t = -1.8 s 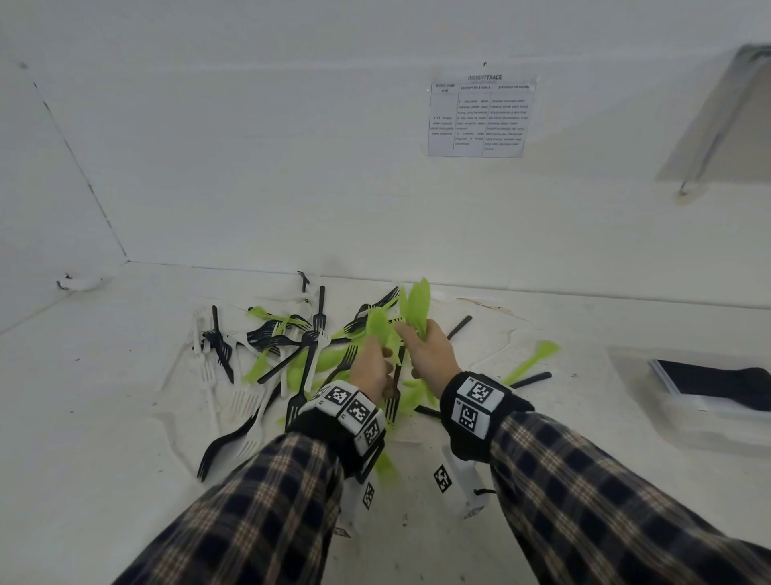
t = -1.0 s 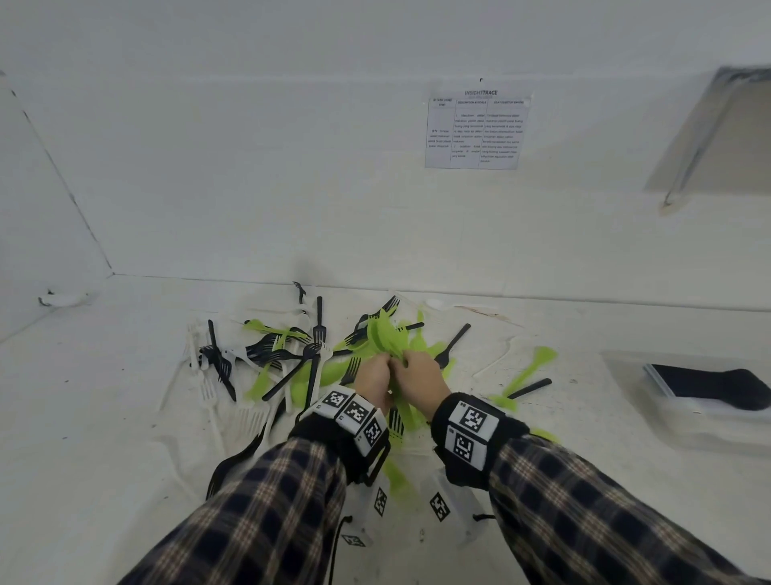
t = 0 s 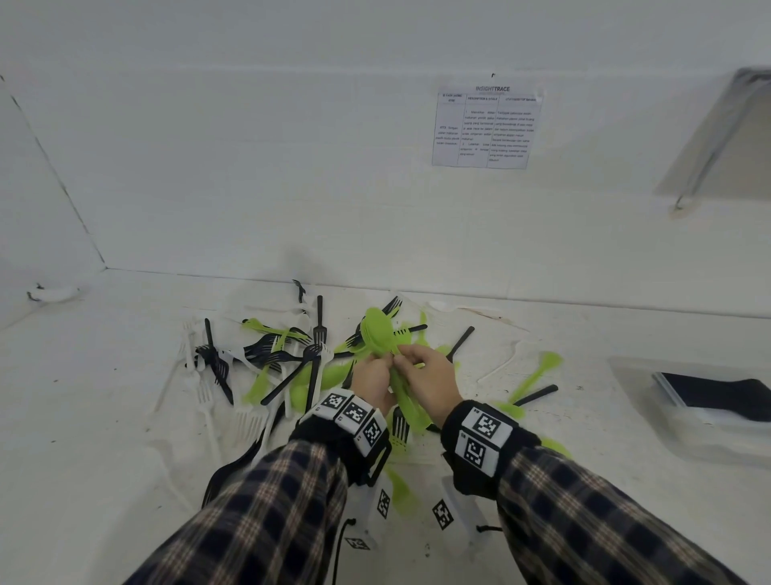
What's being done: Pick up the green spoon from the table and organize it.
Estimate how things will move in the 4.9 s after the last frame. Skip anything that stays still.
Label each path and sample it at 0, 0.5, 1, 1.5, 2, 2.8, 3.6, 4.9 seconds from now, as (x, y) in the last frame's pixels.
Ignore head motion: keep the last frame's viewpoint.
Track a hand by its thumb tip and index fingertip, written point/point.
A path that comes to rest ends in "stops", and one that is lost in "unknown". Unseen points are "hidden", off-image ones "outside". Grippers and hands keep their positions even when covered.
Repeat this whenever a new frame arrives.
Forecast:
stack of green plastic spoons: (389, 357) (385, 350) (393, 363) (398, 364) (380, 353) (360, 354) (351, 347) (348, 361)
green plastic spoon: hidden (399, 332) (430, 320) (416, 320) hidden hidden hidden hidden
left hand: (390, 360)/(401, 351) (399, 352)/(402, 341) (406, 360)/(409, 358) (397, 365)/(412, 364) (384, 357)/(391, 347) (369, 347)/(374, 359) (356, 334)/(359, 340) (357, 348)/(360, 356)
right hand: (396, 353)/(395, 345) (407, 348)/(404, 337) (423, 333)/(418, 337) (403, 339)/(407, 346) (393, 350)/(384, 355) (421, 368)/(417, 352) (422, 358)/(411, 355) (434, 410)/(420, 402)

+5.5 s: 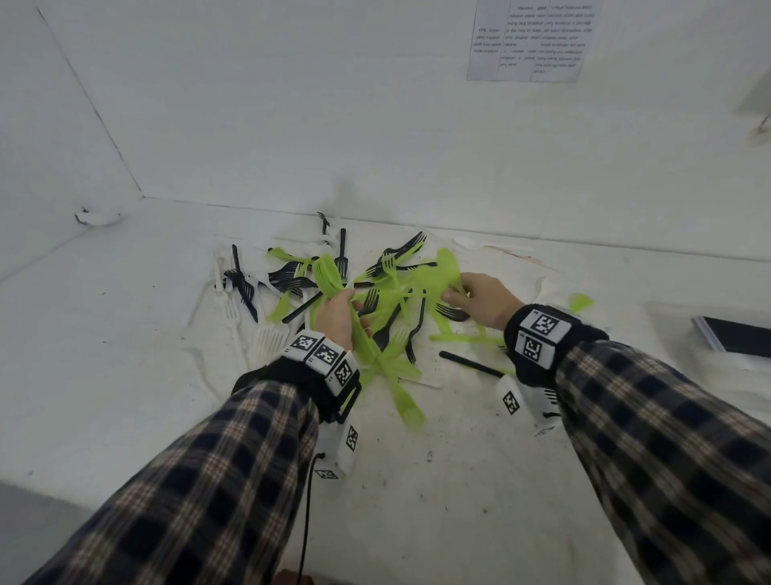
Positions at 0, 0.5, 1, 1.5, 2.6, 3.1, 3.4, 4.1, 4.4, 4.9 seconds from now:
stack of green plastic spoons: (345, 306) (325, 313) (317, 304) (312, 298) (344, 301) (340, 288) (344, 282) (328, 277) (317, 275) (314, 274)
green plastic spoon: (452, 275) (406, 284) (391, 337) (422, 291) (351, 289) (345, 267) hidden hidden hidden hidden
left hand: (353, 293)/(355, 298) (333, 307)/(339, 313) (322, 294)/(325, 298) (320, 289)/(321, 296) (345, 290)/(367, 308) (342, 278)/(356, 277) (347, 273)/(363, 273) (334, 261)/(337, 273) (324, 258)/(323, 272) (320, 260)/(320, 272)
right hand: (442, 291)/(456, 303) (406, 296)/(409, 302) (398, 361)/(399, 360) (420, 300)/(429, 310) (350, 297)/(357, 286) (345, 272)/(350, 272) (348, 263)/(351, 264) (372, 299)/(366, 287) (385, 293)/(377, 299) (384, 292)/(378, 286)

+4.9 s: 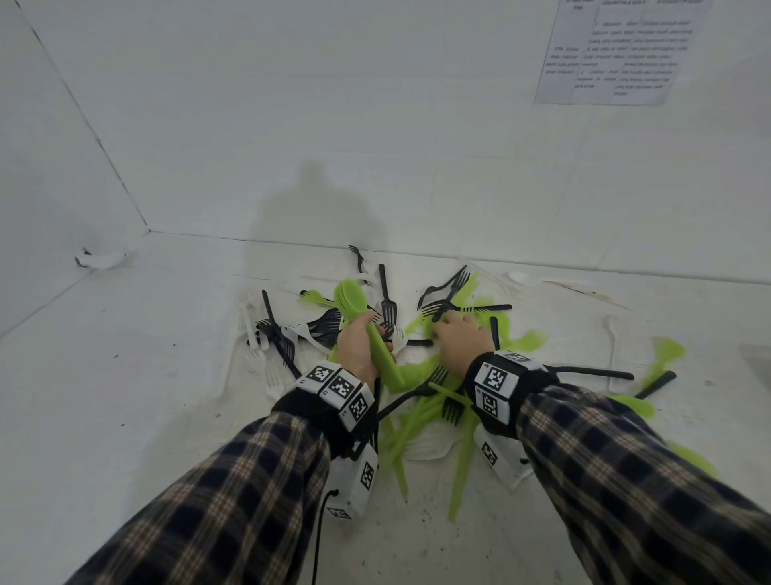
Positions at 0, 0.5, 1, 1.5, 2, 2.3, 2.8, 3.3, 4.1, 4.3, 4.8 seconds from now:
stack of green plastic spoons: (371, 330) (369, 332) (410, 355) (397, 337) (378, 319) (368, 310) (405, 360) (397, 313) (391, 336) (397, 339) (405, 347)
green plastic spoon: hidden (425, 347) (464, 276) (485, 281) (429, 314) (431, 319) (470, 307) (452, 301) (421, 315) (420, 318) (431, 318)
left hand: (376, 313)/(380, 330) (373, 315)/(375, 326) (419, 374)/(399, 375) (408, 345)/(391, 345) (396, 317)/(376, 347) (397, 319)/(375, 341) (410, 384)/(390, 368) (412, 319)/(394, 347) (393, 302)/(410, 339) (402, 308)/(417, 328) (411, 338)/(424, 339)
right hand: (446, 344)/(434, 336) (443, 343)/(424, 334) (458, 285)/(458, 296) (477, 290)/(473, 303) (432, 342)/(421, 332) (434, 333)/(444, 348) (467, 319)/(466, 329) (445, 336)/(441, 311) (408, 328)/(416, 325) (405, 333)/(412, 334) (418, 332)/(414, 336)

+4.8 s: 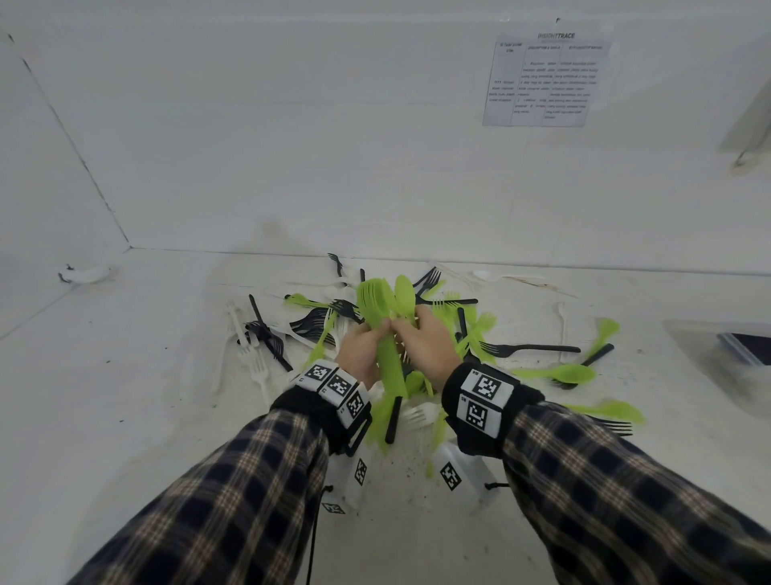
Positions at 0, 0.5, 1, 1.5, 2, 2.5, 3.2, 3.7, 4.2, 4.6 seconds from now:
stack of green plastic spoons: (384, 332) (389, 339) (398, 340) (387, 344) (310, 337) (335, 325) (371, 321) (376, 317) (358, 298) (338, 293)
green plastic spoon: hidden hidden hidden hidden hidden (360, 381) (417, 309) (418, 305) (398, 304) (389, 296)
left hand: (389, 323)/(401, 324) (398, 337)/(405, 332) (407, 343)/(414, 331) (405, 338)/(407, 333) (329, 334)/(326, 346) (357, 339)/(354, 350) (367, 341)/(359, 334) (376, 339)/(363, 328) (370, 320)/(352, 310) (351, 282)/(347, 313)
right hand: (395, 316)/(392, 320) (402, 330)/(402, 353) (415, 329)/(408, 330) (399, 321)/(392, 337) (425, 369)/(393, 376) (356, 398)/(376, 392) (415, 336)/(414, 337) (412, 331)/(414, 337) (395, 334)/(389, 318) (385, 319)/(392, 321)

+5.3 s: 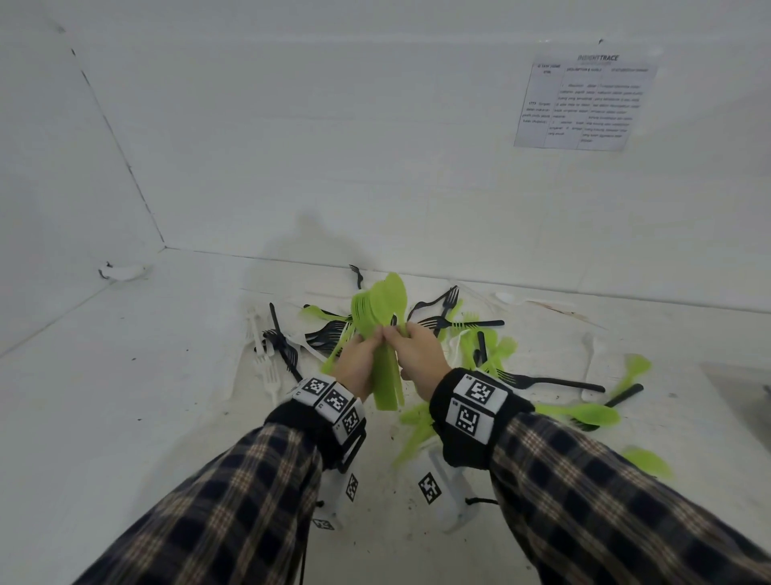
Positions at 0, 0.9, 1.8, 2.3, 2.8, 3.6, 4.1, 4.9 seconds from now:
stack of green plastic spoons: (381, 338) (364, 360) (242, 360) (315, 334) (380, 349) (414, 340) (486, 359) (483, 375)
green plastic spoon: (576, 413) (576, 413) (576, 413) (576, 413) (576, 413) (584, 416) (601, 365) (570, 430)
green plastic spoon: (644, 461) (644, 461) (644, 461) (644, 461) (644, 461) (644, 461) (644, 461) (621, 458)
left hand: (381, 329)/(388, 333) (368, 351)/(377, 346) (249, 366)/(263, 357) (326, 341)/(331, 353) (392, 365)/(395, 375) (427, 340)/(415, 354) (499, 362)/(497, 380) (494, 375)/(492, 394)
right hand: (385, 325)/(396, 342) (371, 353)/(372, 347) (352, 408)/(322, 408) (434, 393)/(441, 373) (422, 440)/(397, 416) (543, 410)/(537, 404) (618, 394)/(613, 376) (602, 437)/(592, 426)

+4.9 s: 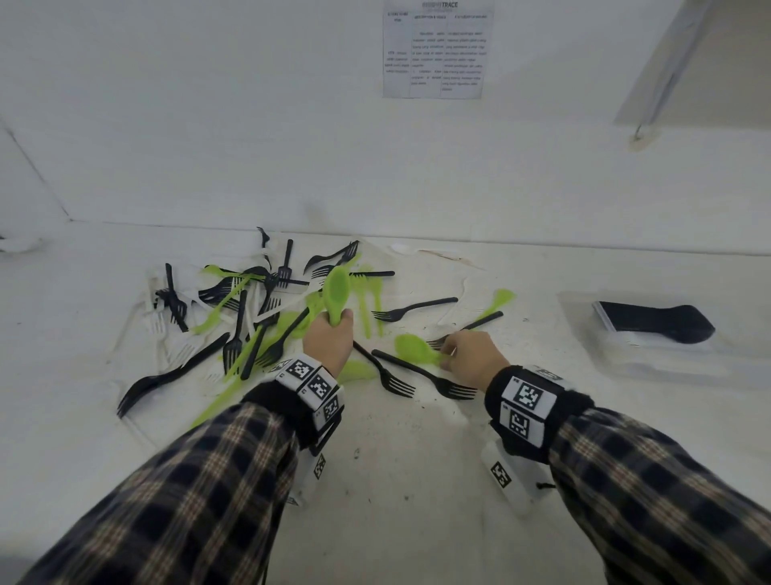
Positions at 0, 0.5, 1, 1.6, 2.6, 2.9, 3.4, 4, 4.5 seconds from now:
stack of green plastic spoons: (336, 306) (334, 310) (331, 304) (327, 296) (371, 313) (375, 316) (368, 345) (286, 354) (205, 338)
green plastic spoon: (425, 352) (432, 347) (415, 343) (395, 333) hidden hidden hidden hidden hidden
green plastic spoon: (425, 362) (421, 360) (408, 347) (393, 354) hidden hidden hidden hidden hidden
left hand: (345, 305)/(347, 323) (344, 310)/(347, 329) (342, 305)/(344, 321) (344, 292)/(331, 311) (375, 293)/(386, 315) (391, 314)/(386, 318) (367, 348)/(377, 336) (297, 350)/(305, 345) (220, 327)/(216, 325)
right hand: (444, 353)/(444, 347) (445, 367)/(451, 363) (448, 354)/(432, 336) (410, 346)/(418, 330) (389, 321)/(384, 332) (390, 323)/(384, 326) (378, 341)/(376, 325) (295, 354)/(288, 331) (338, 367)/(330, 350)

